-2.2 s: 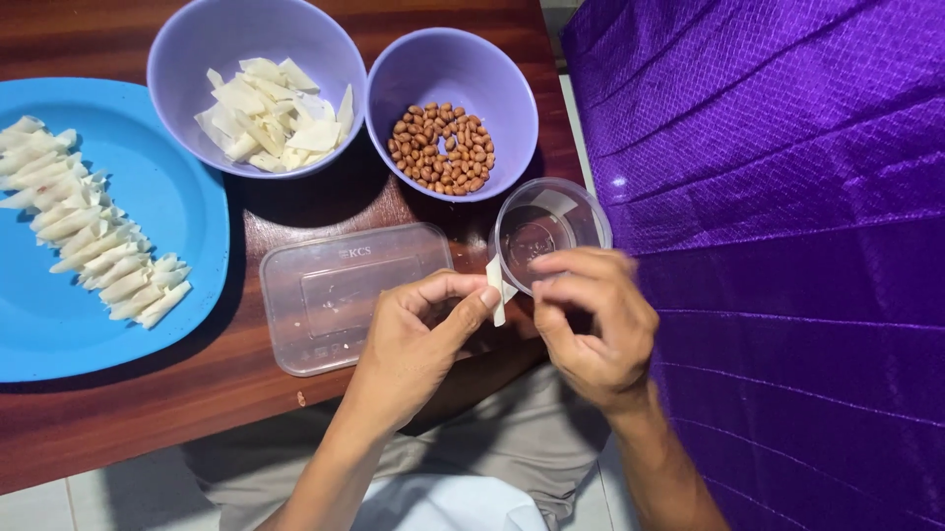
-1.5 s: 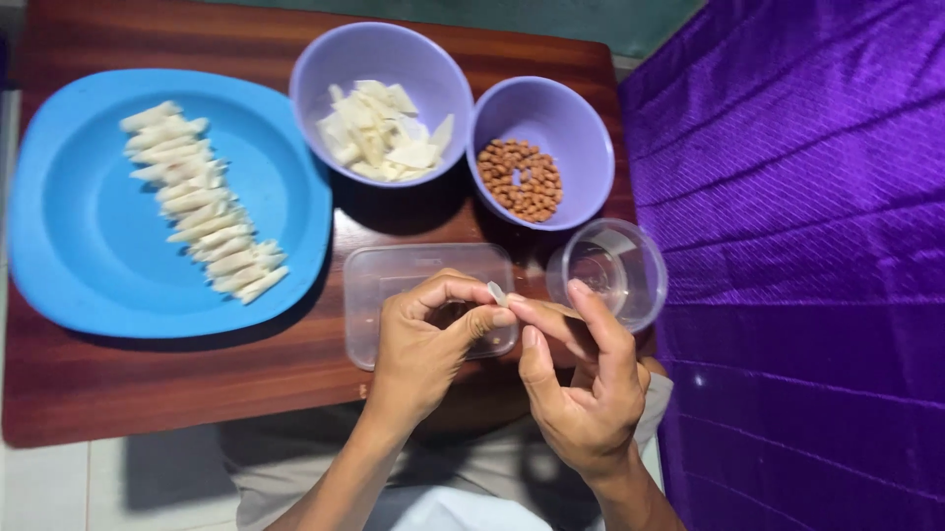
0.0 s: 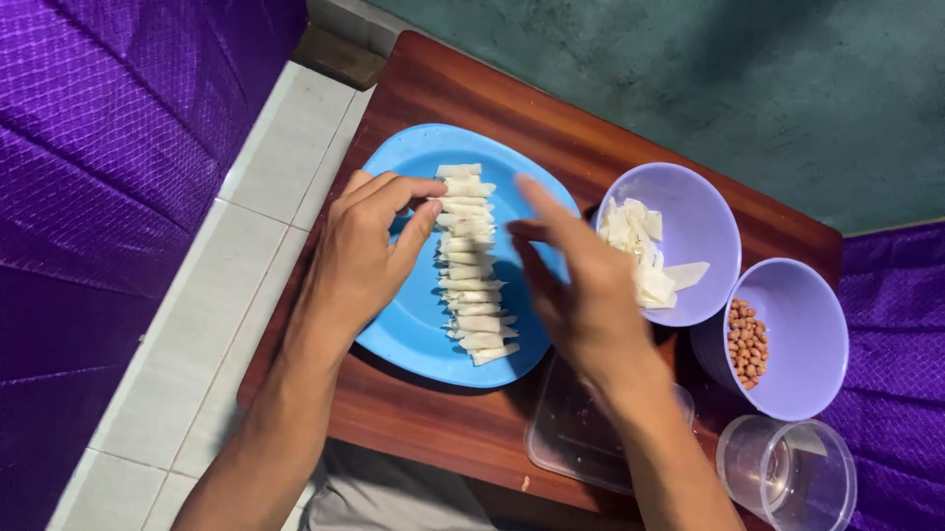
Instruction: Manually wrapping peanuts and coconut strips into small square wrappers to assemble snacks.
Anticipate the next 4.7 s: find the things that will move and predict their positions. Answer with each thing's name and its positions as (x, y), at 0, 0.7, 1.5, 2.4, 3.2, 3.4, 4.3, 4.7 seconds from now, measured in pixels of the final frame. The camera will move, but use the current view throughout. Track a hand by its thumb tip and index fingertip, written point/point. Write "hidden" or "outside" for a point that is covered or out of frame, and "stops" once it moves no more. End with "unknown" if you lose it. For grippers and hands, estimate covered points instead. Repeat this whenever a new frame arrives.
small square white wrapper: hidden hidden (657, 231) (670, 250) (636, 236) (649, 254) (725, 356) (659, 412)
left hand: (433, 212)/(442, 188) (621, 240)/(639, 176) (613, 236)/(644, 168) (666, 250)/(656, 243) (621, 235)/(652, 169) (623, 237)/(653, 173) (694, 346)/(699, 338) (627, 411)/(643, 402)
right hand: (529, 276)/(522, 179) (636, 280)/(659, 212) (652, 259)/(656, 253) (678, 258)/(689, 244) (622, 254)/(623, 232) (612, 239)/(628, 217) (766, 328)/(750, 311) (735, 404)/(754, 366)

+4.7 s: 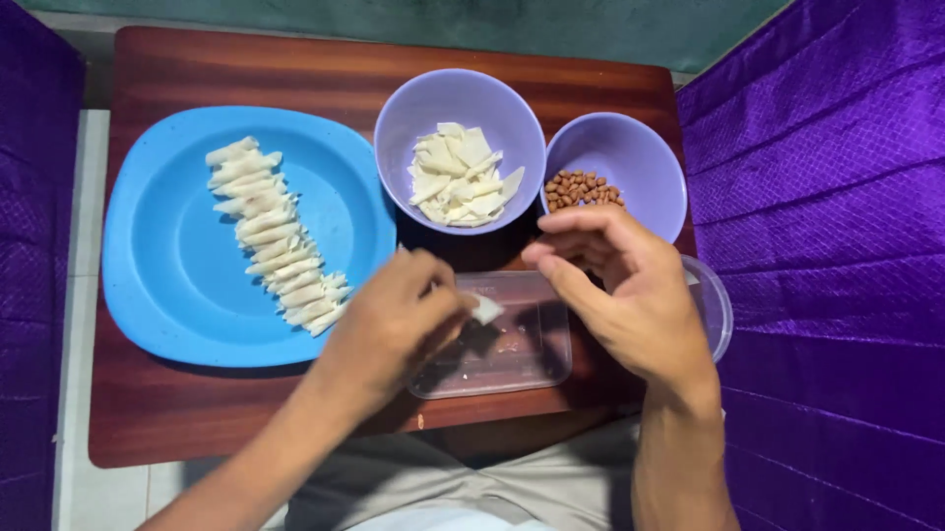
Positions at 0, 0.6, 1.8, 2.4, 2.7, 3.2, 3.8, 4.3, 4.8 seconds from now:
small square white wrapper: (483, 308) (460, 343) (464, 334) (460, 332) (461, 334) (459, 329) (470, 324) stops
left hand: (461, 319)/(466, 305) (429, 278)/(440, 263) (457, 307)/(463, 291) (436, 317)/(452, 304) (448, 336)/(459, 326) (460, 345)/(460, 340) (459, 347)/(468, 331) (452, 354)/(460, 323) (453, 355)/(450, 297)
right hand: (542, 270)/(545, 226) (476, 149)/(462, 116) (492, 320)/(504, 271) (497, 328)/(507, 297) (475, 330)/(475, 321) (470, 333)/(472, 328) (494, 348)/(475, 341) (490, 379)/(477, 362) (491, 378)/(476, 363)

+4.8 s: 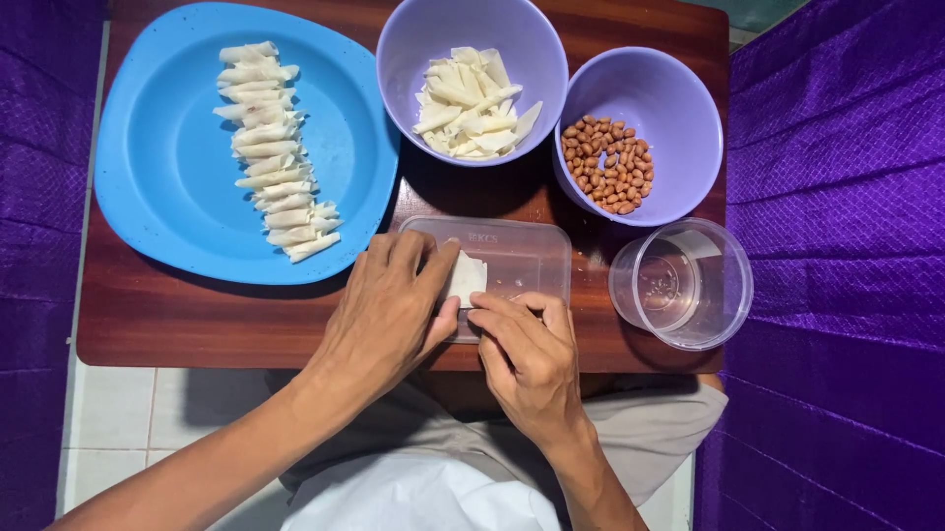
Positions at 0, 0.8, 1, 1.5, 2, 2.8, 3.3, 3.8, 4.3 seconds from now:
left hand: (450, 304)/(453, 242) (444, 298)/(458, 288) (439, 299)/(457, 290) (448, 298)/(456, 287) (442, 299)/(453, 286) (448, 305)/(454, 293) stops
right hand: (486, 334)/(472, 317) (479, 267)/(484, 266) (480, 274)/(486, 264) (479, 273)/(484, 274) (485, 280)/(483, 280) (466, 259)/(466, 265) (460, 256)/(473, 244) (497, 239)/(489, 233) (496, 249)/(475, 235)

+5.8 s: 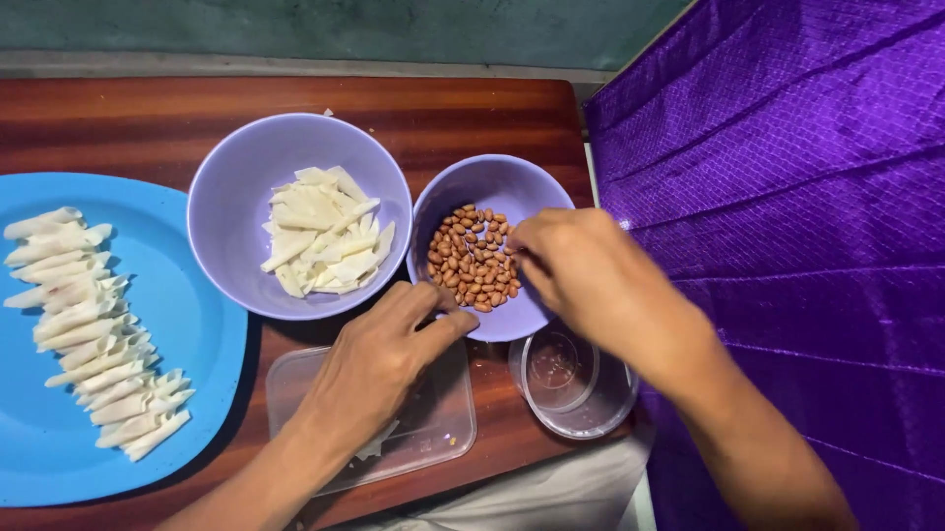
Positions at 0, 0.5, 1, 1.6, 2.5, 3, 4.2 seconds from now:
small square white wrapper: (375, 442) (375, 442) (366, 435) (357, 427) (353, 417) stops
left hand: (439, 342)/(471, 321) (441, 344)/(472, 320) (393, 450)/(402, 424) (340, 472)/(339, 462) (349, 459)/(350, 451) (351, 458)/(347, 449) (351, 457)/(351, 443)
right hand: (527, 265)/(525, 261) (506, 251)/(507, 247) (443, 502)/(415, 474) (370, 472)/(357, 464) (360, 461)/(352, 453) stops

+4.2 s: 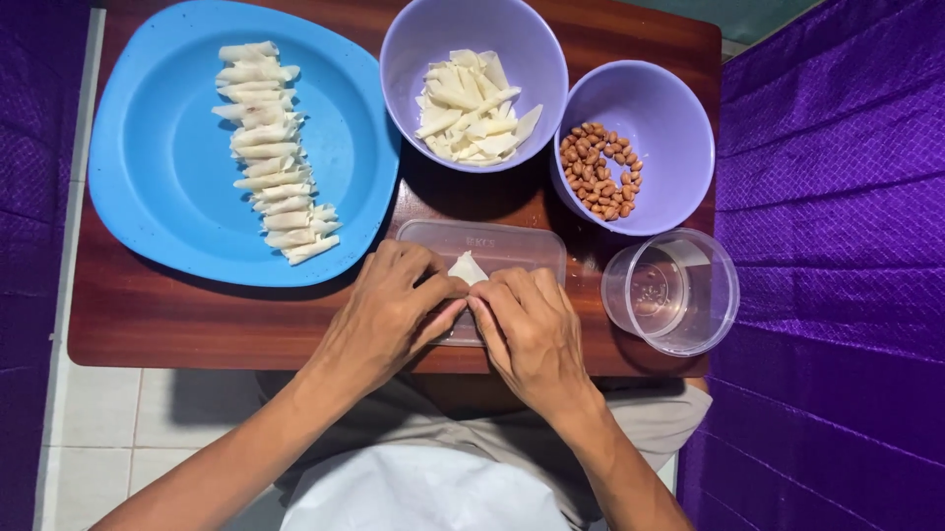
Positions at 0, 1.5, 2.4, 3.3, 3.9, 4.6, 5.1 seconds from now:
small square white wrapper: (467, 271) (463, 268) (461, 273) (510, 291) (564, 297) (586, 324) (593, 334)
left hand: (461, 303)/(463, 292) (456, 289)/(451, 281) (412, 282)/(430, 260) (501, 305)/(508, 301) (562, 304)/(557, 290) (580, 330)/(576, 276) (586, 343)/(585, 288)
right hand: (471, 297)/(470, 295) (467, 288)/(463, 283) (477, 277)/(470, 276) (540, 355)/(528, 331) (703, 322)/(659, 307) (618, 324)/(612, 339) (618, 330)/(617, 347)

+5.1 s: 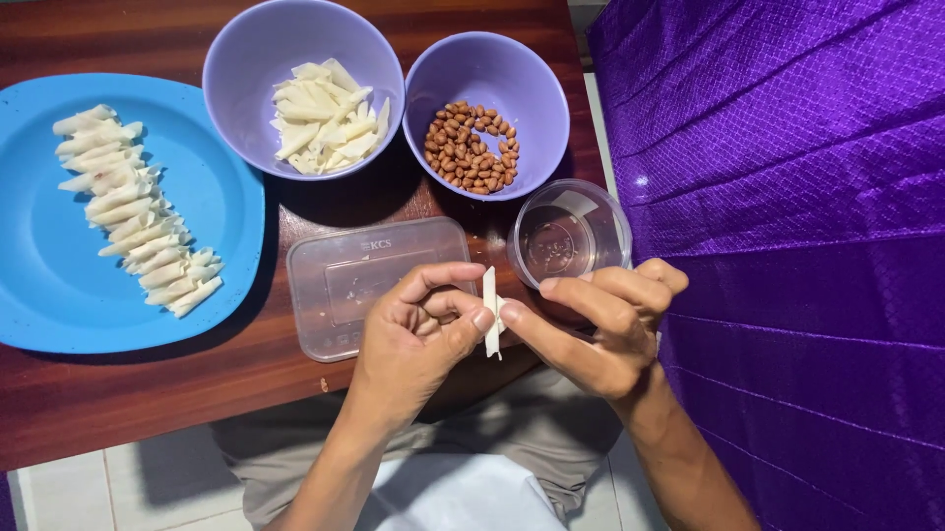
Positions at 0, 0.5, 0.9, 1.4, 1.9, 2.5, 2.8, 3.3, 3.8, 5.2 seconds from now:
small square white wrapper: (492, 310) (484, 303) (485, 293) (475, 292) (460, 288) (446, 295) (451, 304) (446, 303) (402, 300) outside
left hand: (488, 320)/(480, 267) (480, 313)/(467, 261) (479, 312)/(476, 269) (478, 315)/(479, 285) (467, 313)/(465, 296) (459, 318)/(454, 301) (460, 322)/(455, 308) (455, 321)/(450, 307) (412, 319)/(401, 302) (171, 96)/(147, 60)
right hand: (502, 300)/(503, 316) (519, 298)/(499, 282) (520, 324)/(497, 296) (502, 345)/(482, 312) (487, 330)/(468, 296) (472, 337)/(460, 317) (484, 327)/(473, 299) (486, 322)/(469, 301) (456, 331)/(437, 302) (334, 137)/(307, 108)

